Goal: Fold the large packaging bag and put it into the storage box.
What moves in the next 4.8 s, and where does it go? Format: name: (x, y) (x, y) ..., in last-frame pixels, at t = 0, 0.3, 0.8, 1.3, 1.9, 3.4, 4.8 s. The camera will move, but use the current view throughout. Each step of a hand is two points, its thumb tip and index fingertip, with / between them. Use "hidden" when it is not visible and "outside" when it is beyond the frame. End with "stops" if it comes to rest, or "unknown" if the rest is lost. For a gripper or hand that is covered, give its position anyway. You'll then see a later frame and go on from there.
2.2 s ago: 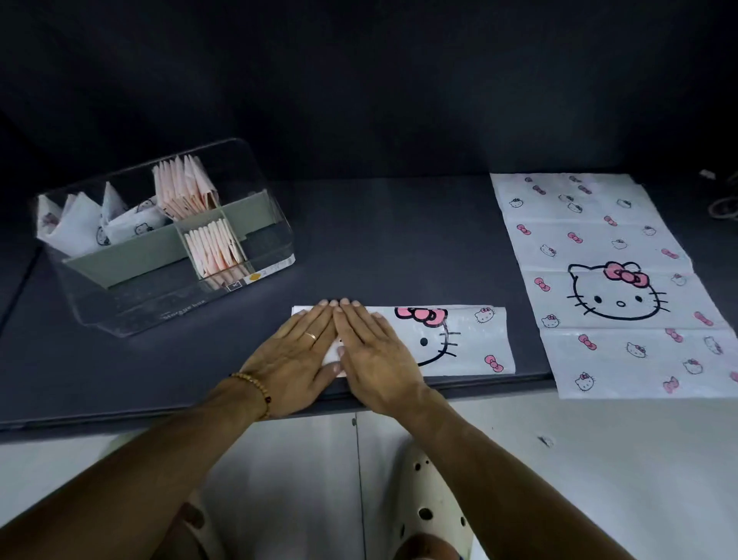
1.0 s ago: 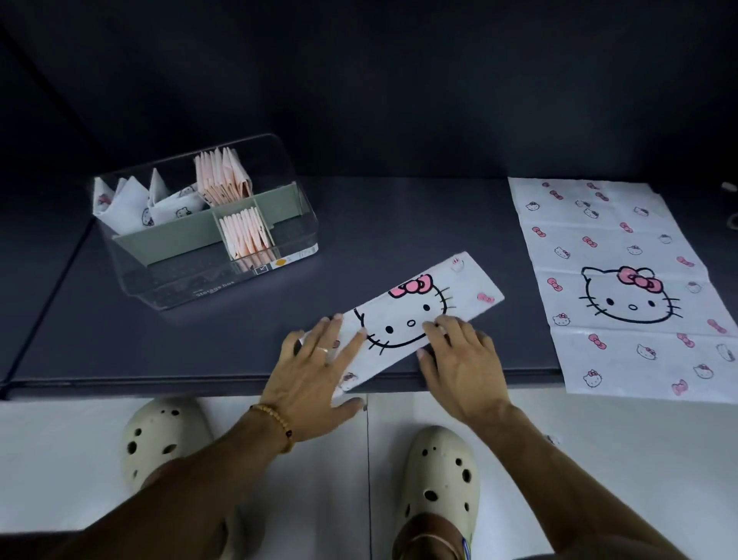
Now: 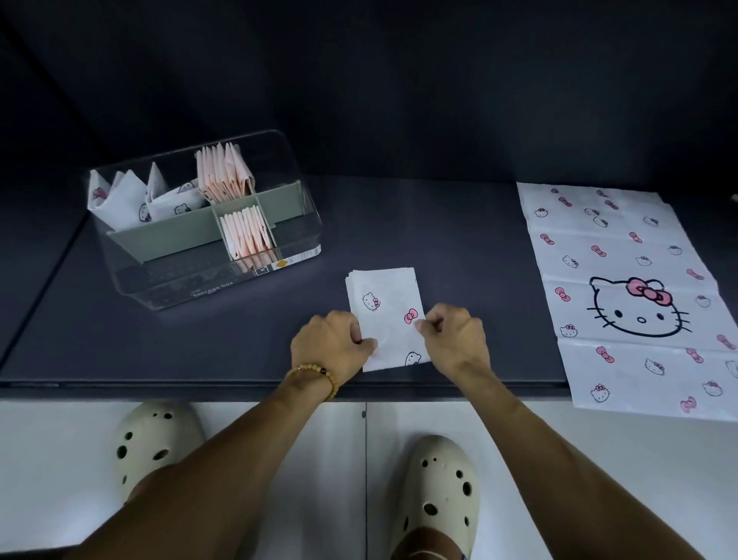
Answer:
white Hello Kitty plastic bag: (389, 319) (386, 329) (377, 324) (382, 326) (376, 341) (383, 321) (296, 271)
left hand: (373, 338)/(354, 341) (388, 358)/(388, 304) (394, 340)/(401, 308) (383, 336)/(384, 285) (369, 371)/(375, 332) (394, 324)/(407, 291) (298, 258)/(289, 263)
right hand: (419, 317)/(426, 331) (415, 313)/(423, 308) (392, 367)/(427, 318) (390, 370)/(421, 319) (395, 411)/(394, 346) (408, 334)/(415, 303) (333, 249)/(322, 258)

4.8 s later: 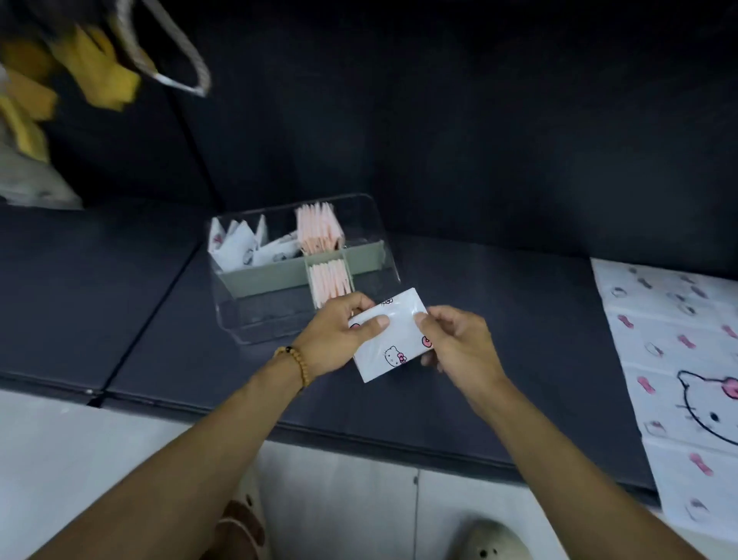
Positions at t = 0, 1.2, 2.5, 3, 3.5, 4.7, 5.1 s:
white Hello Kitty plastic bag: (391, 335) (252, 240) hidden hidden (280, 249) stops
white Hello Kitty plastic bag: (686, 381) hidden outside (701, 409) (576, 374) (495, 392) (494, 393)
left hand: (387, 319)/(378, 323) (232, 244)/(228, 247) (586, 396)/(595, 391) (662, 493)/(671, 417) (506, 382)/(497, 396) (469, 412)/(471, 374) (472, 436)/(461, 378)
right hand: (421, 316)/(410, 323) (252, 234)/(252, 253) (716, 488)/(722, 474) (673, 455)/(664, 459) (633, 467)/(641, 431) (588, 407)/(603, 434) (584, 405)/(600, 429)

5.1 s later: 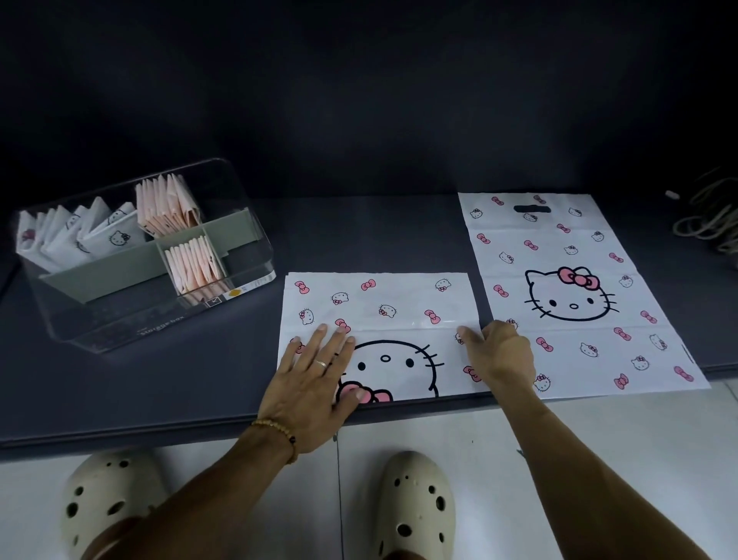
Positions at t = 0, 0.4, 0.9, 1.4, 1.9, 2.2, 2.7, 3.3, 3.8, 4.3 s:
white Hello Kitty plastic bag: (381, 337) (384, 337) (380, 337) (382, 337) (384, 333) (374, 343) (371, 338) (372, 339) (369, 341) (358, 345)
left hand: (360, 384)/(348, 331) (360, 388)/(345, 334) (364, 396)/(346, 332) (366, 397)/(347, 331) (309, 339)/(312, 345) (289, 329)/(273, 328) (282, 319)/(256, 331) (310, 361)/(308, 311) (312, 362)/(308, 311) (316, 413)/(304, 368)
right hand: (465, 328)/(481, 346) (354, 369)/(357, 328) (461, 381)/(460, 331) (443, 371)/(436, 373) (471, 348)/(480, 363) (463, 331)/(475, 346) (455, 317)/(471, 331) (326, 343)/(325, 304) (419, 345)/(421, 306) (403, 372)/(396, 346)

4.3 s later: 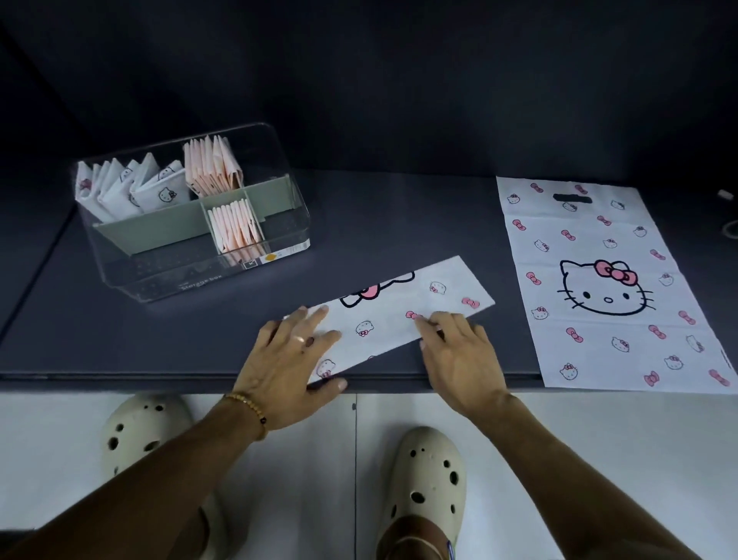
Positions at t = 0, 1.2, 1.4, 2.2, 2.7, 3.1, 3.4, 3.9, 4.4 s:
white Hello Kitty plastic bag: (386, 318) (390, 304) (399, 322) (396, 316) (393, 325) (375, 334) (380, 317) stops
left hand: (342, 377)/(332, 335) (375, 309)/(355, 320) (387, 317)/(387, 284) (422, 331)/(437, 297) (364, 317)/(372, 295) (369, 388)/(372, 340) (353, 320)/(349, 333) (355, 291)/(339, 302) (394, 322)/(410, 292)
right hand: (428, 348)/(424, 322) (426, 315)/(419, 324) (437, 312)/(428, 314) (439, 351)/(446, 315) (419, 374)/(429, 350) (400, 399)/(399, 350) (405, 332)/(406, 336) (411, 308)/(421, 307) (411, 327)/(417, 303)

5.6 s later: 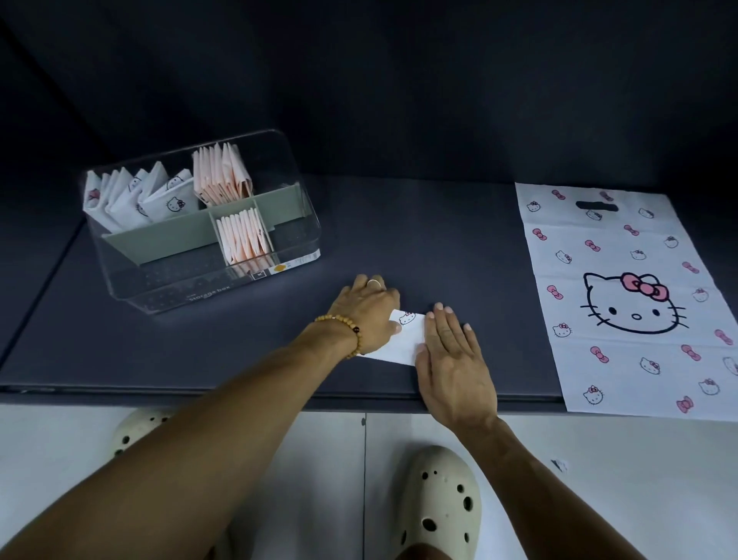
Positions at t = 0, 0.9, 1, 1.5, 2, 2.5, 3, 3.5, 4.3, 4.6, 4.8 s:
white Hello Kitty plastic bag: (394, 336) (223, 182) (207, 170) (147, 181) (175, 196) stops
white Hello Kitty plastic bag: (630, 296) (630, 296) (630, 296) (630, 296) (630, 296) (630, 296) (632, 301) (568, 288) (471, 290) (468, 299) (466, 304)
left hand: (400, 318)/(392, 301) (155, 198)/(132, 172) (154, 194)/(144, 176) (110, 199)/(110, 195) (104, 181)/(115, 171) (460, 284)/(464, 274) (583, 390)/(585, 351) (519, 330)/(520, 326) (399, 249)/(397, 267) (380, 284)/(371, 301) (375, 293)/(363, 305)
right hand: (422, 346)/(430, 314) (245, 178)/(246, 172) (234, 165)/(227, 160) (145, 175)/(152, 188) (206, 139)/(195, 141) (649, 334)/(641, 330) (617, 387)/(631, 368) (610, 389)/(634, 352) (574, 304)/(578, 319) (559, 298)/(554, 324) (554, 317)/(559, 344)

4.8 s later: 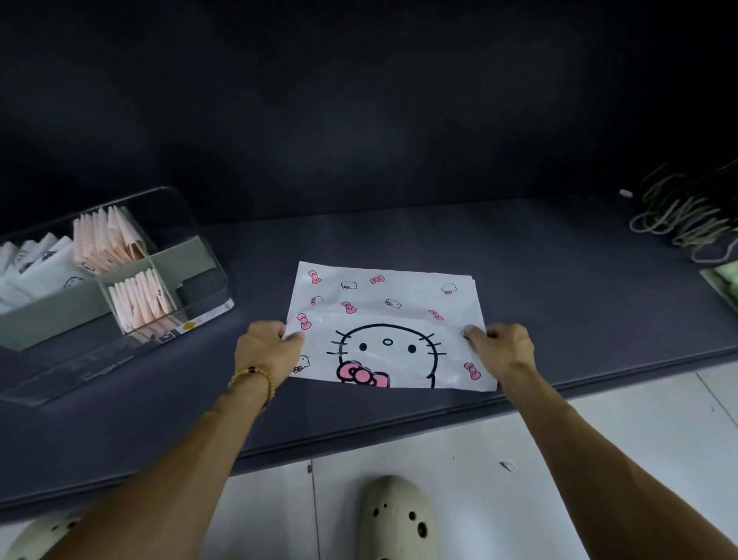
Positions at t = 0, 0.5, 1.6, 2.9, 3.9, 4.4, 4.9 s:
white Hello Kitty plastic bag: (387, 327) (388, 336) (387, 339) (384, 355) (375, 351) stops
left hand: (295, 333)/(283, 348) (297, 342)/(284, 356) (368, 384)/(356, 323) (298, 350)/(295, 359) (329, 368)/(326, 321) (339, 378)/(327, 322) (343, 384)/(321, 335)
right hand: (468, 324)/(476, 349) (479, 364)/(481, 362) (396, 382)/(404, 335) (475, 346)/(482, 360) (468, 332)/(479, 328) (383, 355)/(390, 313) (408, 365)/(410, 343)

